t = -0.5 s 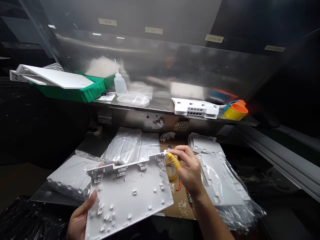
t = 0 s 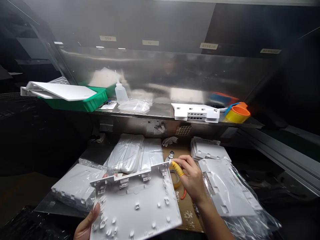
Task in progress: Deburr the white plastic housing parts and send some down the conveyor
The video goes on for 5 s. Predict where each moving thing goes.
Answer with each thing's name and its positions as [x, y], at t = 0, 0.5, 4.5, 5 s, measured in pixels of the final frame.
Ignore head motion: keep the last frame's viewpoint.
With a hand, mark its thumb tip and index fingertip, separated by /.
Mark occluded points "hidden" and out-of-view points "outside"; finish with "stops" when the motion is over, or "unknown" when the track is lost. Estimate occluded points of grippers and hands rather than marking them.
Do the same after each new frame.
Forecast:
white plastic housing panel: [136, 203] [149, 205] hidden [149, 219]
red air blow gun: [185, 192] [185, 192] [193, 185] [187, 182]
small white wipe: [170, 163] [179, 165] hidden hidden
left hand: [103, 206]/[112, 186] [119, 199]/[117, 178] unknown
right hand: [179, 166]/[173, 163] [186, 169]/[180, 165] [191, 182]/[192, 181] [188, 202]/[177, 197]

